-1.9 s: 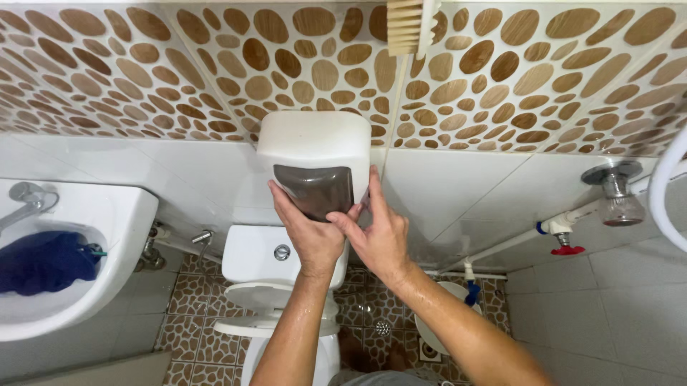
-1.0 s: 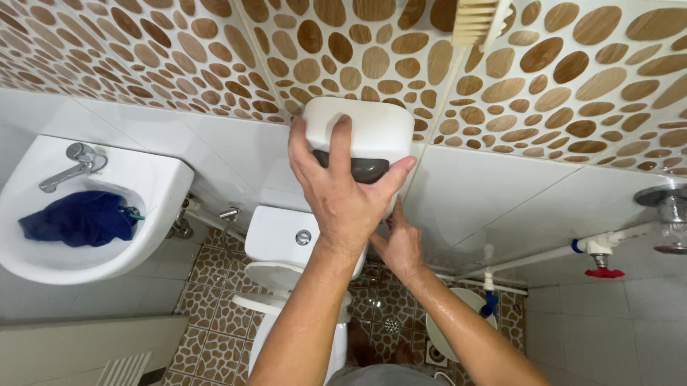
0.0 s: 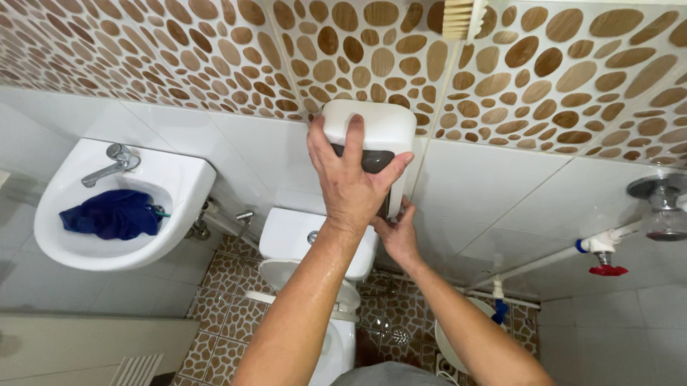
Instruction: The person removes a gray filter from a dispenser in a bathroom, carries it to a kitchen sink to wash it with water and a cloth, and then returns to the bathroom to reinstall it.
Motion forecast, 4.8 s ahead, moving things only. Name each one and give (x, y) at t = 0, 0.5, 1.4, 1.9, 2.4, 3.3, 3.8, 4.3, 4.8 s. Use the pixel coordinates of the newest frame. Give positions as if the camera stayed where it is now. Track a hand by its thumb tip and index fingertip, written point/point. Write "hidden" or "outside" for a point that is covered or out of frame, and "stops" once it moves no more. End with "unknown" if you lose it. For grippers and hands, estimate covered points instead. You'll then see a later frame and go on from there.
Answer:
smoky gray rotating dispenser compartment: (370, 161) (370, 161) (361, 183) (365, 183) (369, 184) (367, 203) stops
dark blue cloth: (113, 214) (113, 214) (113, 214) (113, 214) (113, 214) (113, 214) (113, 214) (57, 187) (86, 174)
left hand: (409, 159)/(358, 116) (400, 210)/(331, 182) (398, 226)/(339, 203) (414, 238)/(351, 213) (426, 258)/(379, 225) (204, 328)/(202, 314) (113, 242)/(110, 231) outside (18, 170)/(11, 165)
right hand: (371, 217)/(400, 199) (383, 240)/(403, 206) (374, 221)/(408, 184) (375, 223)/(406, 184) (393, 217)/(408, 185) (239, 329)/(245, 303) (147, 284)/(156, 258) (156, 222)/(159, 209) (163, 229)/(174, 227)

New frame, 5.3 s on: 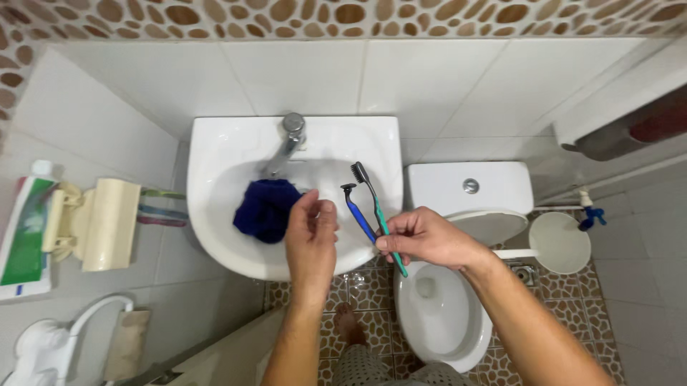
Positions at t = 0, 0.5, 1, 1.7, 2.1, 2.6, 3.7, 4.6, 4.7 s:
smoky gray rotating dispenser compartment: (639, 127) (639, 127) (639, 127) (639, 127) (639, 127) (639, 127) (639, 101) (659, 96) (666, 95)
green toothbrush with black bristles: (380, 218) (544, 263) (610, 271) (606, 259) outside (636, 119) hidden hidden hidden
blue and black razor: (360, 216) (518, 252) (563, 269) (595, 246) (675, 160) (624, 128) hidden hidden hidden
left hand: (330, 207)/(318, 193) (524, 241)/(511, 219) (576, 257)/(577, 243) (639, 257)/(620, 246) outside (643, 131)/(628, 111) (614, 153)/(607, 121) (649, 131)/(616, 113) (649, 130)/(623, 110)
right hand: (380, 243)/(383, 251) (554, 283)/(528, 283) (616, 297)/(590, 289) (596, 274)/(582, 266) (639, 215)/(637, 194) (634, 195)/(625, 180) (597, 146)/outside (615, 145)/outside (610, 145)/(686, 101)

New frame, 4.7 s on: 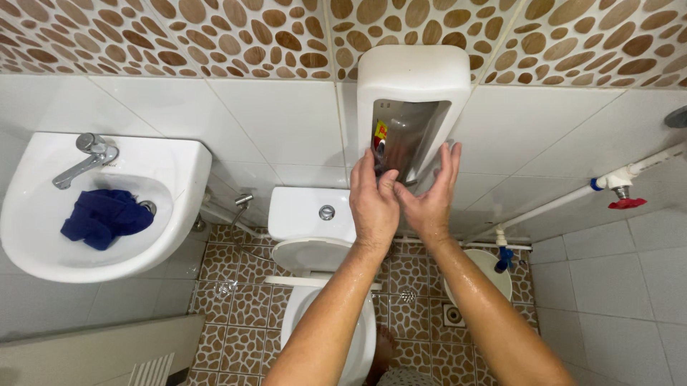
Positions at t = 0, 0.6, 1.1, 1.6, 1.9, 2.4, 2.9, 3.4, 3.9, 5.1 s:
chrome bidet sprayer: (243, 199) (243, 199) (243, 199) (243, 199) (243, 199) (232, 215) (218, 236) (311, 271) (317, 256) (338, 253)
left hand: (391, 170)/(368, 148) (407, 177)/(371, 155) (429, 203)/(395, 175) (330, 252)/(296, 229) (251, 268)/(223, 255) (220, 278)/(213, 272) (217, 255)/(214, 231) (290, 288)/(311, 286) (307, 289)/(326, 276) (329, 279)/(340, 259)
right hand: (394, 183)/(450, 144) (403, 181)/(450, 142) (414, 179)/(450, 141) (354, 248)/(369, 222) (252, 264)/(251, 249) (237, 217)/(242, 211) (220, 260)/(212, 237) (327, 263)/(324, 229) (400, 163)/(436, 166) (396, 160)/(423, 168)

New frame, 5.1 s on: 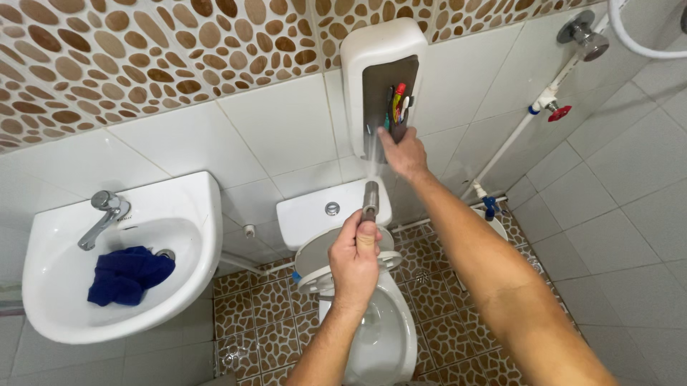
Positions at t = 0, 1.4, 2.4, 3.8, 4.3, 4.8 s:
chrome bidet sprayer: (370, 202) (369, 226) (373, 219) (374, 209) (377, 207) (368, 211)
left hand: (372, 221)/(372, 210) (371, 245)/(374, 236) (370, 235)/(373, 227) (375, 225)/(376, 218) (377, 223)/(377, 214) (367, 226)/(367, 218)
right hand: (381, 132)/(403, 134) (387, 137)/(382, 139) (411, 142)/(377, 162) (401, 141)/(375, 152) (349, 153)/(353, 148) (391, 152)/(404, 153)

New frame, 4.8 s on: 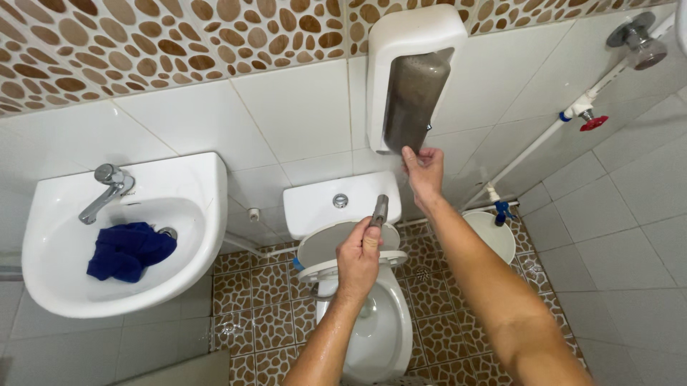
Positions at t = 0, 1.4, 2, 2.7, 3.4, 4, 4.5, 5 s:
smoky gray rotating dispenser compartment: (414, 101) (385, 103) (383, 105) (382, 104) (397, 103) (410, 101) stops
chrome bidet sprayer: (379, 211) (437, 193) (437, 196) (424, 199) (397, 202) (403, 204) (382, 223) (369, 203)
left hand: (377, 227)/(377, 218) (441, 208)/(429, 197) (440, 211)/(427, 201) (427, 211)/(416, 201) (399, 217)/(390, 207) (405, 221)/(396, 209) (381, 241)/(379, 230) (365, 227)/(365, 208)
right hand: (407, 149)/(420, 151) (409, 172)/(409, 167) (406, 147)/(397, 154) (407, 152)/(392, 153) (396, 154)/(388, 161) (407, 153)/(389, 153) (389, 140)/(426, 131) (406, 143)/(426, 126)

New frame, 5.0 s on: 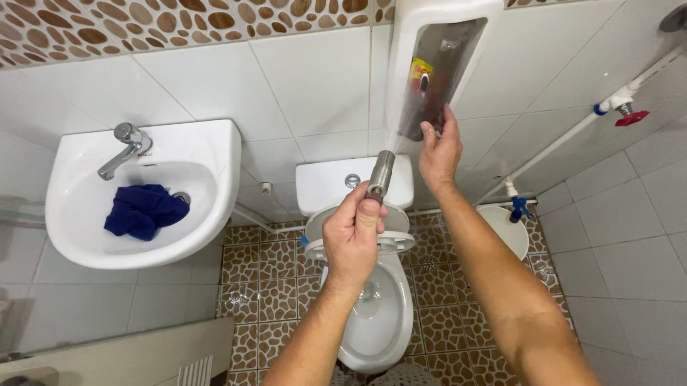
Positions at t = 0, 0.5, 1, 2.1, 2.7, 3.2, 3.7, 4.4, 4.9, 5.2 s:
chrome bidet sprayer: (380, 177) (384, 201) (347, 233) (259, 219) (260, 188) (267, 187) stops
left hand: (374, 201)/(375, 182) (376, 218)/(379, 203) (350, 251)/(346, 235) (265, 227)/(254, 216) (269, 184)/(258, 183) (273, 202)/(267, 205) (384, 172)/(382, 160) (402, 148)/(393, 139) (407, 145)/(413, 145) (409, 148)/(412, 147)
right hand: (425, 124)/(448, 107) (410, 121)/(451, 107) (401, 123)/(433, 113) (278, 247)/(294, 213) (259, 221)/(271, 196) (264, 226)/(276, 199) (430, 164)/(432, 155) (450, 123)/(420, 130) (442, 137)/(428, 149) (436, 143)/(429, 151)

